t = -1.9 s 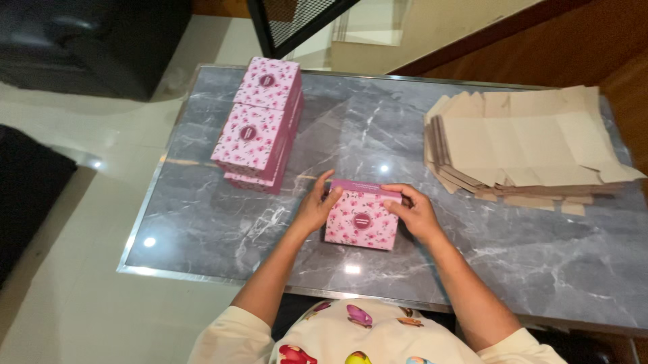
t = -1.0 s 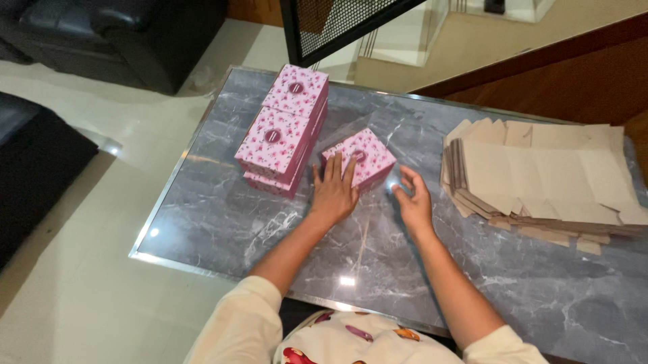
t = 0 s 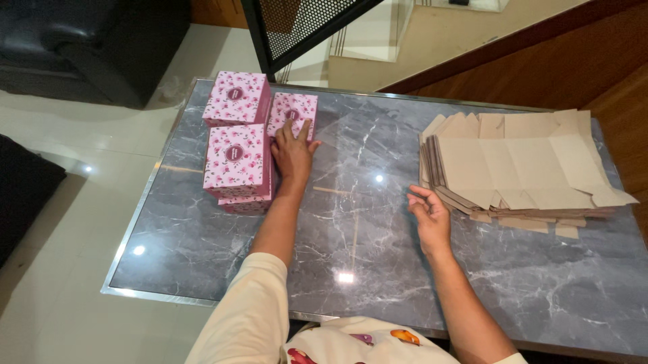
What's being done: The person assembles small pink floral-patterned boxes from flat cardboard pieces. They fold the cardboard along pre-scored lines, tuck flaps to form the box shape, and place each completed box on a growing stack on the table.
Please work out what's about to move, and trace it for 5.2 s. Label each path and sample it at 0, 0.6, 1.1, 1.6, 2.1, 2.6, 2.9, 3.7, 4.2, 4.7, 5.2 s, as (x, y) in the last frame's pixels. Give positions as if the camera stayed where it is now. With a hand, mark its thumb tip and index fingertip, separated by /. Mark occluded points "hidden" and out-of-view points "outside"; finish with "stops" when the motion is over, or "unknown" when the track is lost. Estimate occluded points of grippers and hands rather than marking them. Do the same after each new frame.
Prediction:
pink floral box folded from a cardboard blank: (521, 162) (521, 162) (534, 164) (469, 203) (378, 228) (362, 232) (355, 231) (376, 235) (379, 225) (333, 239) (371, 232)
left hand: (320, 144)/(308, 121) (379, 196)/(370, 164) (390, 211)/(390, 189) (388, 206)/(392, 208) (308, 219)/(307, 204) (297, 234)/(296, 205) (301, 221)/(297, 196) (377, 249)/(369, 234) (375, 251)/(370, 234) (319, 258)/(305, 258) (324, 244)/(321, 235)
right hand: (414, 202)/(413, 189) (466, 204)/(469, 196) (484, 185)/(488, 186) (403, 239)/(411, 239) (455, 242)/(487, 222) (395, 260)/(413, 222) (373, 263)/(377, 231) (409, 246)/(416, 221) (443, 237)/(441, 213) (397, 259)/(372, 247) (444, 281)/(426, 254)

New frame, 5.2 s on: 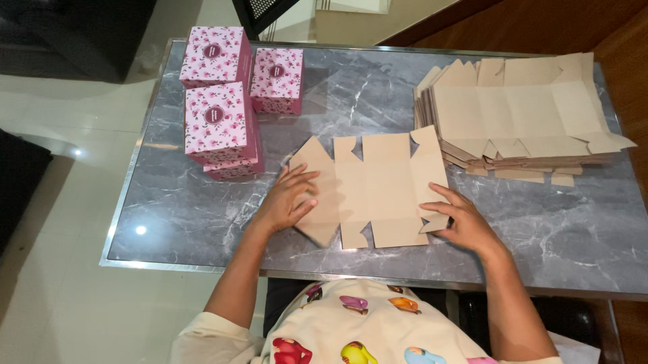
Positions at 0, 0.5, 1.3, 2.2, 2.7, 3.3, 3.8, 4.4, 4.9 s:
pink floral box folded from a cardboard blank: (364, 190) (364, 185) (361, 169) (353, 167) (353, 184) (348, 182) (344, 165) (393, 153) (395, 156)
left hand: (316, 203)/(313, 195) (331, 248)/(340, 201) (369, 198)/(371, 193) (369, 202)/(372, 195) (367, 236)/(368, 227) (355, 168)/(367, 169) (368, 167)/(374, 166) (383, 194)/(389, 183) (368, 165)/(370, 151)
right hand: (439, 232)/(420, 207) (423, 209)/(424, 200) (410, 208)/(415, 202) (394, 206)/(396, 186) (411, 179)/(420, 148) (425, 187)/(421, 180) (398, 194)/(397, 179) (428, 166)/(439, 145) (425, 158)/(438, 135)

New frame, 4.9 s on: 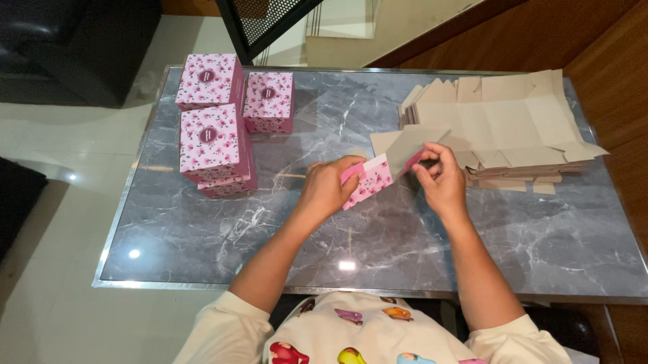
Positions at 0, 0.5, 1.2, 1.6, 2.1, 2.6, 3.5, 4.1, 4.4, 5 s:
pink floral box folded from a cardboard blank: (385, 167) (385, 159) (393, 146) (381, 177) (355, 172) (358, 172) (382, 167) (358, 197) (358, 196) (356, 193)
left hand: (359, 176)/(361, 163) (374, 191)/(370, 171) (378, 188)/(363, 150) (328, 169)/(351, 160) (353, 179)/(365, 179) (359, 190)/(376, 187) (329, 227)/(333, 218) (319, 188)/(307, 174) (316, 184)/(320, 182) (322, 183)/(322, 189)
right hand: (414, 169)/(424, 147) (394, 178)/(401, 173) (386, 197)/(397, 167) (386, 211)/(417, 184) (391, 186)/(382, 177) (385, 187)/(389, 185) (380, 207)/(374, 193) (378, 222)/(384, 187) (380, 221)/(381, 198) (383, 218)/(383, 197)

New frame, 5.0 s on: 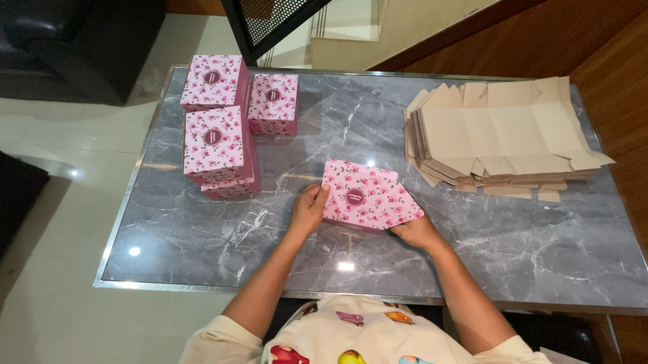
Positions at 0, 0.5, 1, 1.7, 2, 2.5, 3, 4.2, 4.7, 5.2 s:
pink floral box folded from a cardboard blank: (360, 196) (360, 193) (367, 194) (385, 194) (383, 189) (349, 187) (345, 185) (362, 181) (361, 178) (355, 171)
left hand: (327, 186)/(327, 192) (324, 186)/(332, 193) (333, 189)/(338, 190) (361, 213)/(331, 160) (355, 217)/(336, 161) (335, 212)/(314, 160) (325, 209)/(309, 160) (359, 217)/(351, 166) (361, 220)/(348, 163) (358, 212)/(350, 174)
right hand: (387, 222)/(388, 201) (400, 214)/(402, 184) (411, 198)/(406, 189) (424, 198)/(424, 184) (433, 183)/(420, 169) (373, 235)/(388, 178) (373, 220)/(390, 191) (370, 196)/(383, 203) (373, 198)/(369, 188) (363, 204)/(360, 188)

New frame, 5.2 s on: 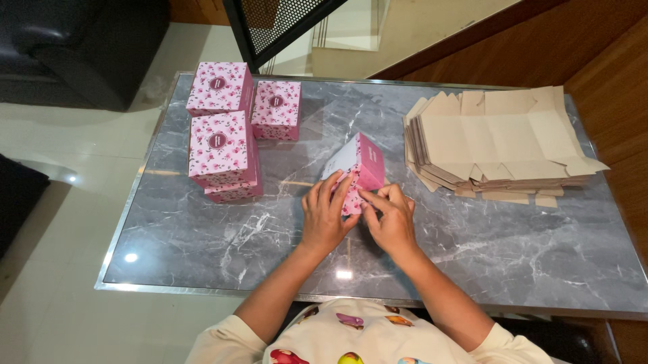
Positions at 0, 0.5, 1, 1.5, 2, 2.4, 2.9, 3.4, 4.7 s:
pink floral box folded from a cardboard blank: (354, 174) (356, 175) (343, 189) (341, 186) (350, 185) (353, 186) (352, 192) (355, 182) (276, 87)
left hand: (358, 215)/(350, 177) (332, 203)/(308, 162) (319, 214)/(309, 169) (315, 205)/(314, 164) (325, 194)/(320, 161) (330, 193)/(323, 162) (328, 190)/(323, 166) (339, 226)/(325, 155) (316, 147)/(300, 125)
right hand: (363, 206)/(360, 191) (383, 200)/(413, 170) (376, 215)/(375, 198) (371, 207)/(385, 183) (376, 198)/(377, 182) (380, 195)/(380, 181) (374, 201)/(376, 181) (371, 152)/(367, 155) (367, 162)/(360, 157)

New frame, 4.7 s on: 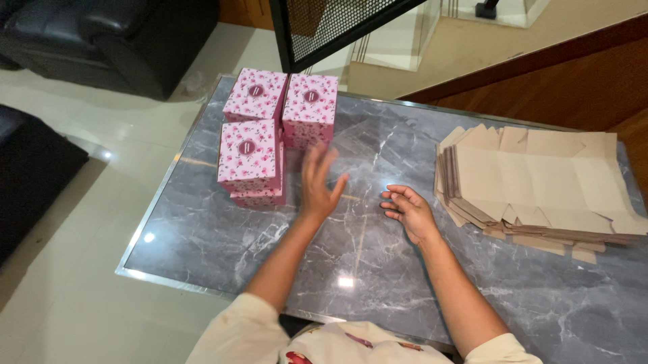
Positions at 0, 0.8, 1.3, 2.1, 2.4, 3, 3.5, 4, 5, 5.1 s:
flat cardboard box blank: (542, 179) (542, 179) (561, 185) (555, 184) (486, 234) (375, 241) (355, 241) (378, 247) (365, 239) (368, 237)
left hand: (346, 175)/(334, 152) (312, 214)/(310, 199) (397, 231)/(402, 218) (414, 234)/(419, 223) (385, 215)/(388, 201) (300, 226)/(307, 210) (304, 228)/(307, 206) (400, 272)/(392, 228) (327, 252)/(329, 216) (322, 247)/(341, 215)
right hand: (395, 196)/(389, 189) (454, 225)/(457, 214) (490, 219)/(495, 213) (526, 210)/(529, 210) (406, 265)/(415, 264) (451, 265)/(478, 240) (376, 277)/(385, 242) (387, 279)/(400, 242) (410, 249)/(421, 220) (428, 236)/(448, 206)

